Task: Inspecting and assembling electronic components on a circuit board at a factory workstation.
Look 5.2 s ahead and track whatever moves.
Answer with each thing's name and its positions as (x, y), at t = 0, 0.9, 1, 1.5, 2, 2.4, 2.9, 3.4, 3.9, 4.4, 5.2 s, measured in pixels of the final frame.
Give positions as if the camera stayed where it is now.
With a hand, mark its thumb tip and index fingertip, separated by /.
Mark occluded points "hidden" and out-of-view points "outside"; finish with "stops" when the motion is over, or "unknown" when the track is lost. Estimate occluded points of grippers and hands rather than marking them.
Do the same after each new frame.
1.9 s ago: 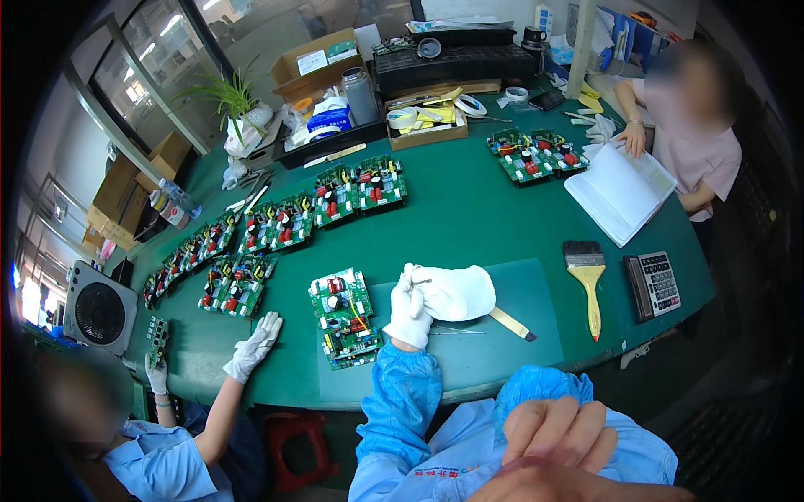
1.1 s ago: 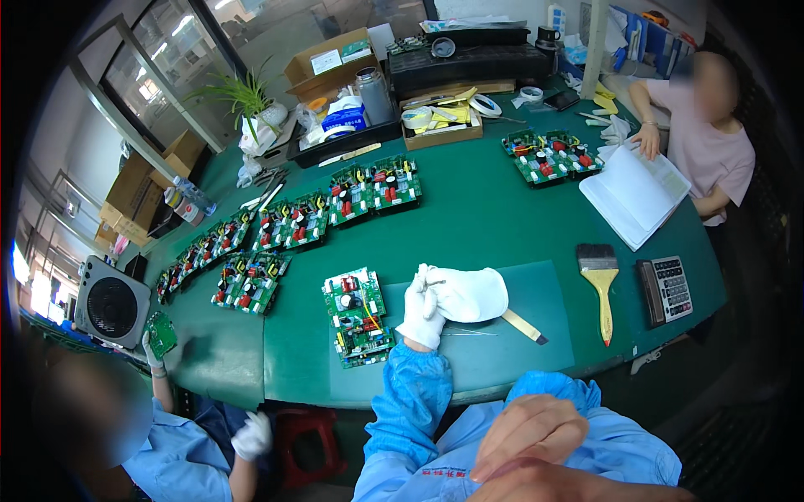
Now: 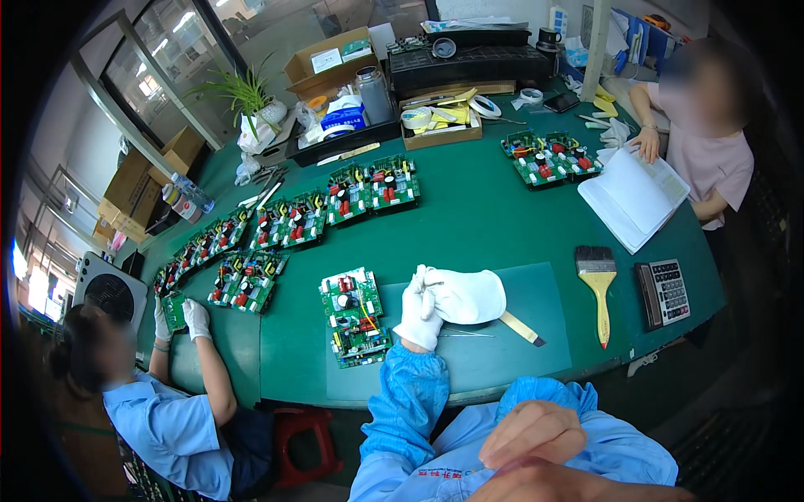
left hand: (418, 268)/(426, 269) (413, 273)/(420, 274) (421, 269)/(430, 270) (422, 267)/(430, 268) (416, 279)/(420, 271) (414, 298)/(426, 294) (420, 274)/(428, 266) (504, 296)/(491, 288) (505, 302)/(499, 303) (511, 317)/(506, 315) (518, 335)/(510, 326)
right hand: (510, 476)/(512, 454) (620, 447)/(539, 434) (666, 414)/(563, 400) unknown

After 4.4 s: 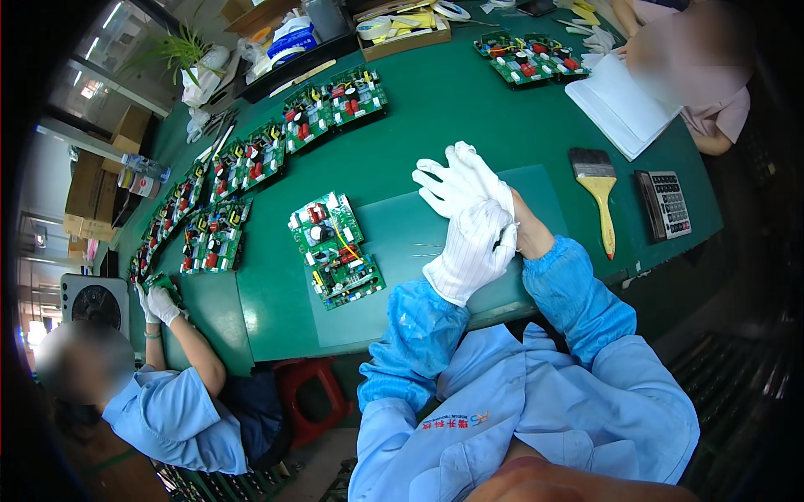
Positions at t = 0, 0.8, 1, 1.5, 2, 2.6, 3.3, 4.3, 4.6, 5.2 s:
green circuit board with yellow wire: (337, 250) (337, 250) (337, 250) (337, 250) (367, 248) (451, 247) (458, 251) (450, 249) (456, 251) (462, 270)
small wooden-handled brush: (527, 238) (527, 238) (527, 238) (506, 218) (457, 216) (474, 199) (516, 182) (496, 268) (510, 233) (523, 209)
metal tweezers: (425, 251) (425, 251) (425, 251) (425, 251) (438, 228) (452, 147) stops
left hand: (511, 227)/(506, 226) (522, 248)/(512, 238) (461, 261)/(456, 244) (294, 235)/(288, 227) (320, 244)/(323, 229) (412, 261)/(410, 255) (417, 275)/(416, 269) (411, 274)/(416, 272) (413, 276)/(415, 272) (456, 197)/(463, 171)
right hand: (473, 151)/(441, 148) (479, 149)/(447, 145) (487, 206)/(480, 176) (518, 228)/(505, 194) (465, 228)/(465, 218) (456, 209)/(454, 197) (486, 192)/(471, 191) (477, 262)/(476, 249) (493, 227)/(484, 205) (495, 223)/(485, 228)

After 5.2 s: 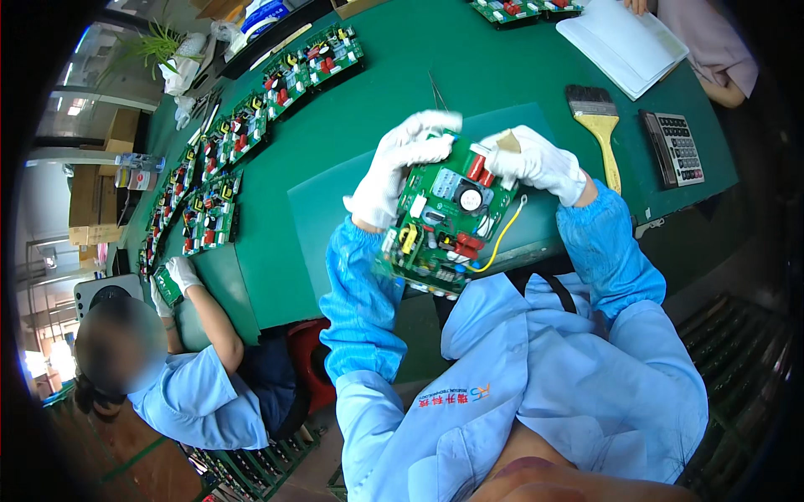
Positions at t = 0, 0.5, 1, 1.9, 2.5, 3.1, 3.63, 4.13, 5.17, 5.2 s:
green circuit board with yellow wire: (448, 216) (461, 122) (470, 129) (471, 132) (468, 129) (468, 131) (464, 128) (466, 132) stops
small wooden-handled brush: (505, 144) (545, 128) (558, 121) (559, 125) (556, 120) (556, 121) (552, 118) (542, 126) stops
left hand: (434, 138)/(444, 113) (367, 110)/(421, 108) (384, 116)/(420, 102) (385, 116)/(425, 105) (387, 116)/(422, 102) (384, 117)/(421, 104) (385, 116)/(419, 102) (377, 118)/(412, 104) stops
right hand: (479, 163)/(472, 170) (531, 112)/(520, 111) (542, 136)/(540, 104) (532, 152)/(539, 112) (527, 153)/(541, 107) (520, 173)/(542, 112) (541, 147)/(534, 114) (534, 109)/(517, 120) (541, 116)/(511, 111) (541, 116)/(510, 110)

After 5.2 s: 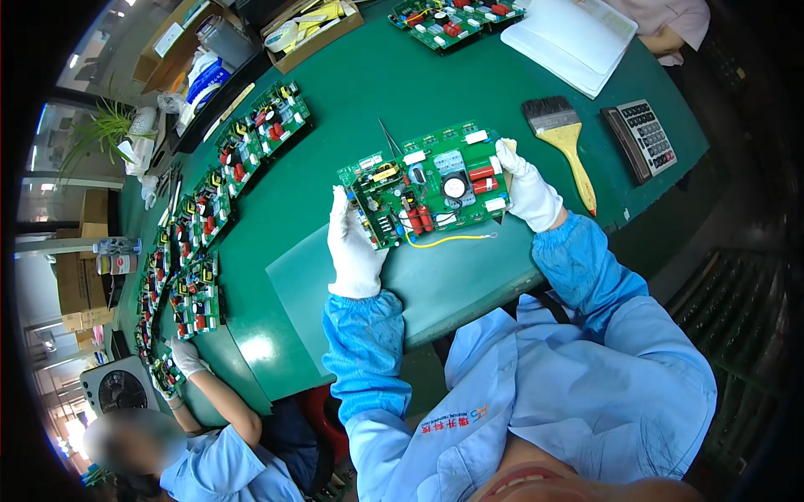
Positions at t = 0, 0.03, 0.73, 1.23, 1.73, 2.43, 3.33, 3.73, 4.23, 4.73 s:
green circuit board with yellow wire: (425, 186) (424, 186) (424, 187) (428, 185) (420, 183) (456, 191) (418, 188) (428, 191) stops
left hand: (336, 190)/(366, 168) (336, 190)/(365, 168) (336, 190)/(367, 168) (335, 184)/(375, 164) (332, 184)/(369, 162) (395, 202)/(365, 166) (374, 196)/(374, 172) (321, 183)/(370, 166) (328, 181)/(370, 167) (318, 183)/(364, 168)
right hand: (501, 144)/(469, 144) (500, 144)/(468, 144) (505, 140)/(475, 143) (500, 152)/(479, 142) (507, 144)/(482, 148) (502, 134)/(481, 138) (493, 145)/(477, 147) (506, 142)/(483, 136) stops

